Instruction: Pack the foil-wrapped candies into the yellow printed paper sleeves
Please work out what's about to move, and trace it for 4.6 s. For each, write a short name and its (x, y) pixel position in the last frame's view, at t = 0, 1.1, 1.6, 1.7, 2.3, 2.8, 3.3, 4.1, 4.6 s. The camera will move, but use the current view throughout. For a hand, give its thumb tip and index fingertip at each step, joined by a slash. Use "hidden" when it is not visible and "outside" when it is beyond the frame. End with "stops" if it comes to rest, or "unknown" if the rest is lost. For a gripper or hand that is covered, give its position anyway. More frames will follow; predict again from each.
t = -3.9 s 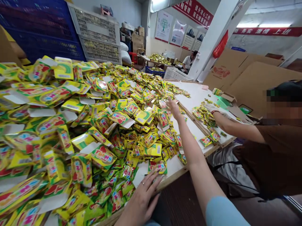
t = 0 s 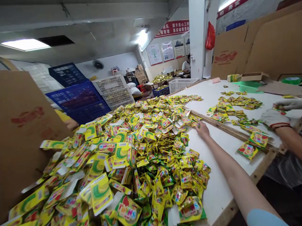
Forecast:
bunch of foil-wrapped candies: hidden hidden hidden hidden hidden hidden (192, 210) outside outside

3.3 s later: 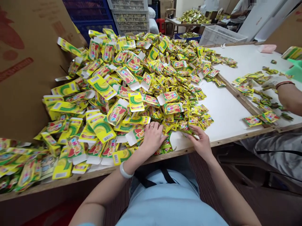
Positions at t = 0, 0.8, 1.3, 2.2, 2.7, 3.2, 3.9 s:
yellow printed paper sleeve: hidden (183, 137) (183, 137) (183, 137) (188, 134) (165, 143) (169, 167)
bunch of foil-wrapped candies: (189, 131) (168, 140) (158, 139) (179, 152) (197, 148) (171, 168) (174, 165)
left hand: (168, 134)/(163, 128) (169, 138)/(170, 135) (155, 136)/(162, 134) (173, 150)/(180, 145) (174, 141)/(176, 141) (162, 131)/(169, 130) (181, 180)/(176, 139)
right hand: (186, 134)/(187, 129) (170, 143)/(172, 146) (171, 116)/(176, 121) (177, 158)/(174, 153) (197, 150)/(195, 146) (178, 171)/(168, 167) (176, 163)/(171, 169)

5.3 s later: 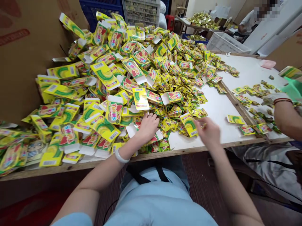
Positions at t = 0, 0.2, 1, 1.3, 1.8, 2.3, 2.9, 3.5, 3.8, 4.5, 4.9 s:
yellow printed paper sleeve: (189, 124) (189, 124) (189, 124) (189, 124) (173, 129) (172, 143) (171, 170) (174, 177) (174, 174) (227, 117) (227, 117)
bunch of foil-wrapped candies: hidden hidden (173, 123) (195, 134) (189, 140) (185, 142) (181, 166) (178, 173) hidden hidden hidden
left hand: (156, 125)/(157, 122) (157, 125)/(157, 123) (173, 125)/(172, 124) (188, 129)/(191, 130) (184, 128)/(176, 120) unknown

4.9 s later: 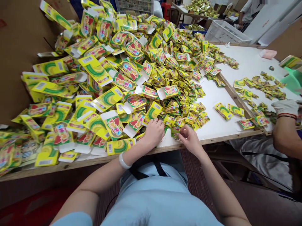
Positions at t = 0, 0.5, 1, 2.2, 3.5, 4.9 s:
yellow printed paper sleeve: (153, 112) (153, 112) (153, 112) (166, 136) (165, 158) (234, 118)
bunch of foil-wrapped candies: (176, 132) (168, 127) (171, 128) (197, 133) (173, 154) hidden
left hand: (164, 130)/(163, 129) (164, 118)/(166, 120) (169, 125)/(168, 123) (177, 148)/(171, 143) (175, 175)/(176, 163) (158, 124)/(162, 119)
right hand: (176, 133)/(180, 135) (177, 128)/(180, 127) (168, 131)/(171, 122) (191, 141)/(190, 134) (179, 157)/(170, 158) (197, 132)/(193, 125)

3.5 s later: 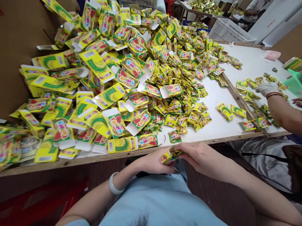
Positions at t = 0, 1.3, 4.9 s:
yellow printed paper sleeve: (168, 157) (239, 120) hidden
left hand: (178, 175)/(178, 163) (160, 122)/(165, 117) (153, 123)/(154, 121)
right hand: (182, 157)/(173, 158) (200, 132)/(196, 125) (185, 124)/(188, 120)

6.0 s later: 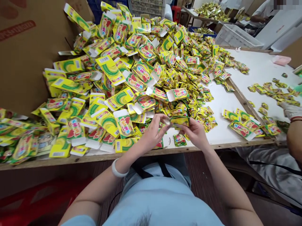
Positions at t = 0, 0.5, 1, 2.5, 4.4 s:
yellow printed paper sleeve: hidden (163, 117) (170, 137) (173, 150) (232, 103)
bunch of foil-wrapped candies: (179, 121) (197, 124) (180, 133) (178, 147) hidden
left hand: (168, 125)/(169, 123) (170, 128)/(166, 123) (181, 147)/(181, 138) (179, 161)/(187, 138) (183, 151)/(181, 144)
right hand: (178, 127)/(180, 125) (195, 125)/(195, 124) (183, 135)/(178, 136) (192, 162)/(181, 162) (183, 138)/(185, 133)

